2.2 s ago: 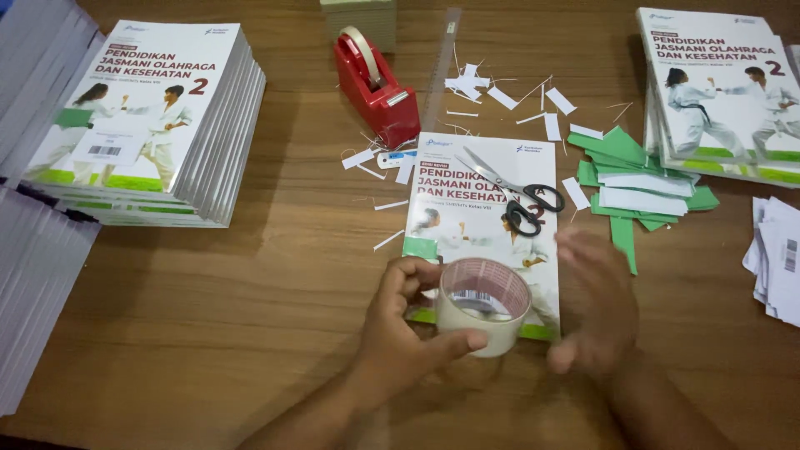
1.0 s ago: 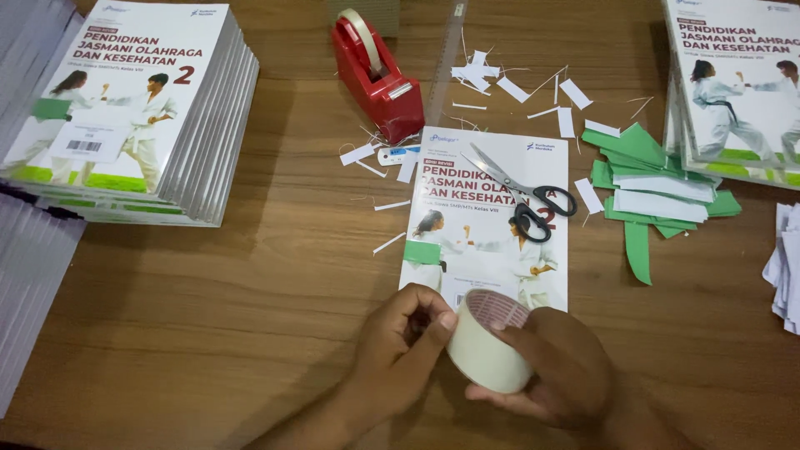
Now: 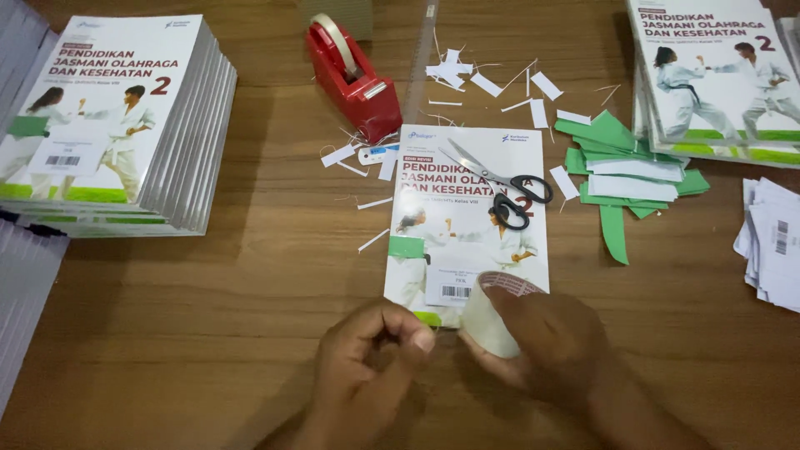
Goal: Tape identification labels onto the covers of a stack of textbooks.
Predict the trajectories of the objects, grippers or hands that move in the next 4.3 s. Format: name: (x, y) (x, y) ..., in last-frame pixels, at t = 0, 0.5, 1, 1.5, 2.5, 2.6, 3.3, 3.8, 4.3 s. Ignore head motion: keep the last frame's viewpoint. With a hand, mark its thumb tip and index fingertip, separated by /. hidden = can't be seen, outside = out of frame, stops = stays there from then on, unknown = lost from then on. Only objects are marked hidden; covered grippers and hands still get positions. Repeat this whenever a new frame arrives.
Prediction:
roll of wide clear tape: (500, 315) (503, 322) (517, 311) (557, 316) (561, 317) (562, 316) (555, 317) stops
left hand: (424, 341)/(421, 344) (414, 334)/(409, 333) (401, 303)/(401, 303) (427, 301)/(430, 299) (421, 300)/(414, 289) (420, 301)/(410, 295) (426, 298)/(411, 299) stops
right hand: (474, 333)/(490, 281) (485, 351)/(499, 287) (523, 350)/(527, 285) (562, 364)/(550, 287) (583, 368)/(583, 286) (587, 370)/(591, 288) (560, 368)/(564, 290) stops

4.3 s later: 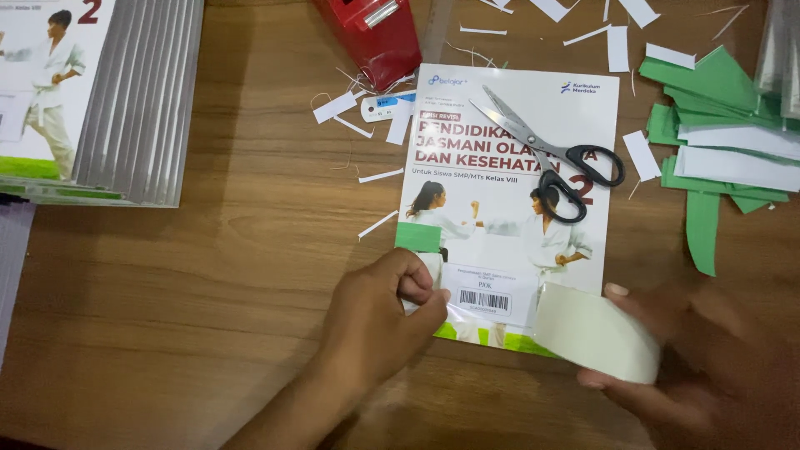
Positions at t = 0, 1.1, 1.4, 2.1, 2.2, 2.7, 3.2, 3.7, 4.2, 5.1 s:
roll of wide clear tape: (596, 334) (591, 317) (593, 320) (593, 324) (590, 324) (593, 322) (597, 315) (594, 312) (612, 327) (613, 314)
black-handled scissors: (551, 150) (551, 150) (551, 150) (551, 150) (551, 150) (551, 150) (551, 150) (551, 150) (551, 150) (595, 156)
left hand: (439, 302)/(426, 300) (506, 374)/(457, 265) (516, 415)/(465, 274) (555, 428)/(494, 282) (548, 429)/(492, 283) (537, 433)/(496, 279) (578, 436)/(506, 278) outside/(528, 283) (547, 357)/(538, 274) (552, 292)/(565, 279)
right hand: (587, 395)/(610, 296) (599, 371)/(610, 276) (596, 368)/(623, 258) (614, 376)/(611, 292) (623, 381)/(606, 288) (648, 373)/(602, 278) (644, 368)/(622, 255) (625, 367)/(608, 277) (712, 378)/(639, 243) (623, 199)/(637, 178)

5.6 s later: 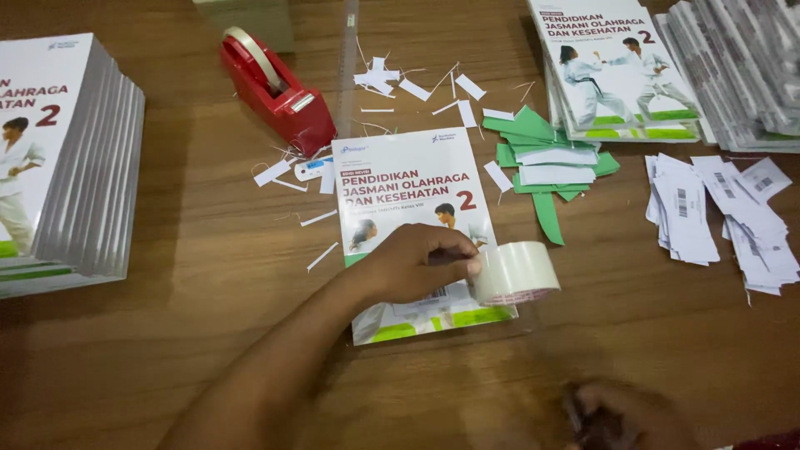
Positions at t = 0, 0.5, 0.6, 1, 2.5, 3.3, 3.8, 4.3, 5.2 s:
roll of wide clear tape: (514, 273) (520, 269) (520, 268) (520, 269) (513, 241) (438, 185) (464, 166) stops
black-handled scissors: (569, 400) (517, 394) (512, 392) (502, 375) (494, 361) (581, 326) (448, 172) (460, 145) (460, 145)
left hand: (473, 271)/(472, 270) (476, 266)/(475, 264) (476, 266)/(476, 265) (476, 267)/(475, 266) (471, 241)/(480, 236) (436, 216)/(444, 197) (387, 315)/(376, 270) (373, 333)/(366, 265) (382, 335)/(369, 260)
right hand: (580, 448)/(580, 420) (513, 445)/(521, 443) (510, 439)/(527, 437) (500, 416)/(533, 430) (490, 398)/(506, 416) (563, 366)/(553, 348) (474, 211)/(478, 183) (375, 252)/(369, 198) (519, 205)/(449, 191)

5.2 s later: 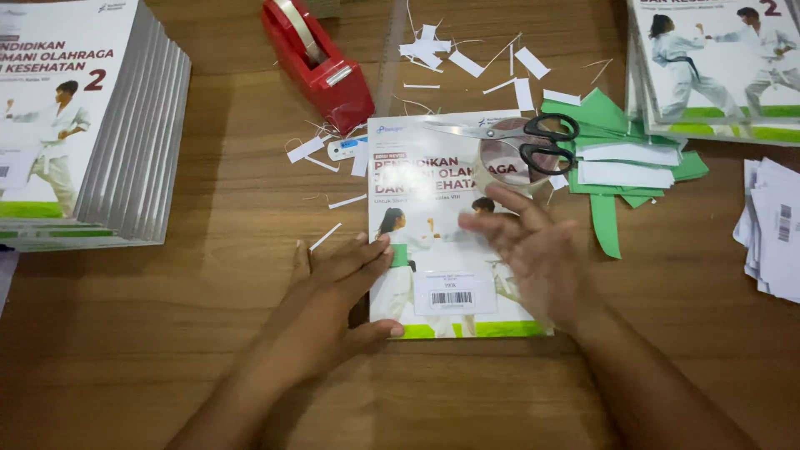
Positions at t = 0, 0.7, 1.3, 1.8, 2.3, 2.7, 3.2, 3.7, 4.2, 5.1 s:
left hand: (398, 336)/(393, 256) (510, 383)/(484, 266) (523, 380)/(491, 267) (474, 328)/(484, 292) (466, 322)/(478, 304) (466, 318)/(478, 287) (465, 321)/(482, 287) (466, 321)/(478, 285) (471, 322)/(482, 282) (389, 330)/(388, 267)
right hand: (570, 221)/(489, 189) (618, 218)/(535, 198) (509, 240)/(507, 226) (495, 314)/(503, 256) (458, 380)/(492, 288) (443, 367)/(497, 281) (432, 380)/(493, 277) (442, 412)/(496, 317) (434, 374)/(496, 276) (511, 322)/(536, 310)

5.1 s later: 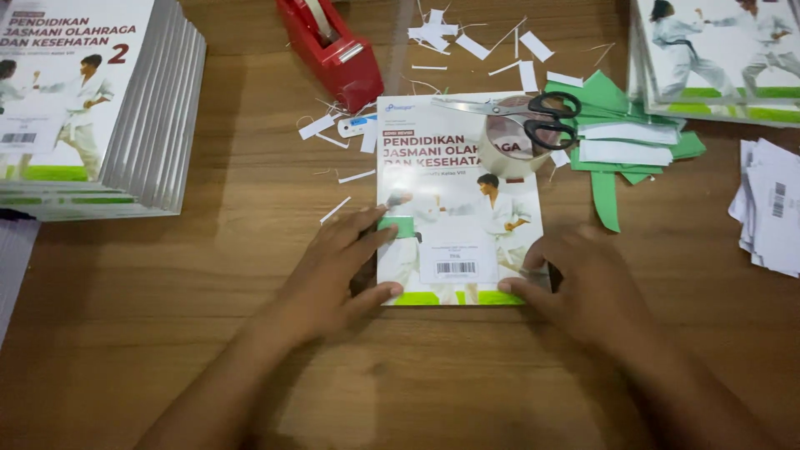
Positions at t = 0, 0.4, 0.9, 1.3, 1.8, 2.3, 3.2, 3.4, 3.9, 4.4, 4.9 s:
roll of wide clear tape: (516, 138) (516, 138) (516, 138) (516, 138) (516, 138) (504, 98) (496, 53) (517, 57) stops
black-handled scissors: (515, 111) (515, 111) (515, 111) (515, 111) (515, 111) (481, 91) (487, 30) (512, 30) stops
karate-cover textbook with barcode label and green tag: (460, 196) (460, 196) (460, 196) (460, 196) (460, 196) (460, 196) (460, 196) (458, 201) (460, 199) (486, 165) (404, 240)
left hand: (395, 290)/(394, 232) (397, 295)/(392, 230) (397, 290)/(389, 226) (395, 291)/(388, 228) (393, 289)/(384, 221) (435, 312)/(416, 224) (396, 259)/(377, 202) (372, 254)/(364, 214) (417, 260)/(380, 225) (388, 284)/(369, 220) (255, 333)/(255, 287)
right hand: (511, 287)/(535, 275) (492, 283)/(526, 278) (436, 291)/(464, 284) (411, 249)/(439, 257) (452, 219)/(468, 208) (466, 117)/(486, 65) (457, 52)/outside (496, 117)/(533, 126) (512, 258)/(552, 276) (533, 273)/(534, 240) (462, 315)/(459, 268)

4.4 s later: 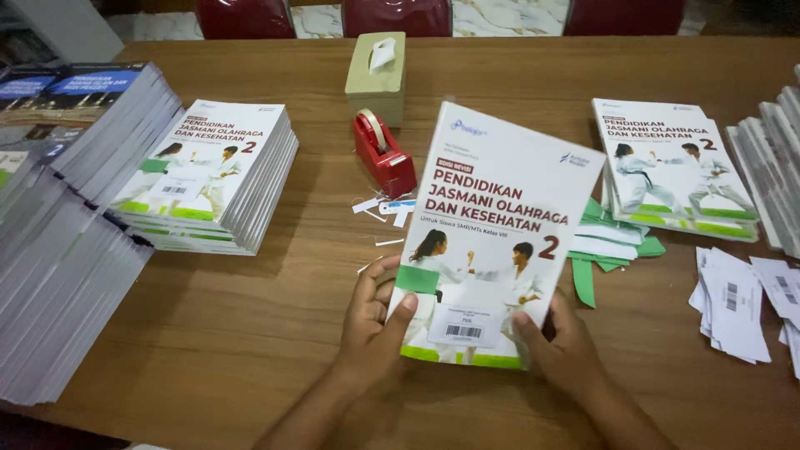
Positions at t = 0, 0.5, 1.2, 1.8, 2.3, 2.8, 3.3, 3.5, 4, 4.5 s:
karate-cover textbook with barcode label and green tag: (490, 240) (417, 299) (213, 334) (240, 137) (237, 146) (241, 143) (230, 146) (224, 149) stops
left hand: (411, 302)/(402, 258) (310, 335)/(313, 303) (63, 402)/(59, 371) (94, 216)/(116, 216) (148, 215)/(86, 203) (164, 207)/(87, 198) (177, 215)/(97, 203) (187, 229)/(89, 212) (467, 316)/(457, 255) (652, 187)/(590, 155)
right hand: (521, 318)/(524, 297) (466, 355)/(465, 319) (222, 361)/(231, 324) (211, 132)/(225, 129) (227, 141)/(246, 131) (196, 148)/(237, 111) (259, 168)/(287, 161) (295, 229)/(307, 214) (526, 294)/(523, 263) (664, 211)/(688, 182)

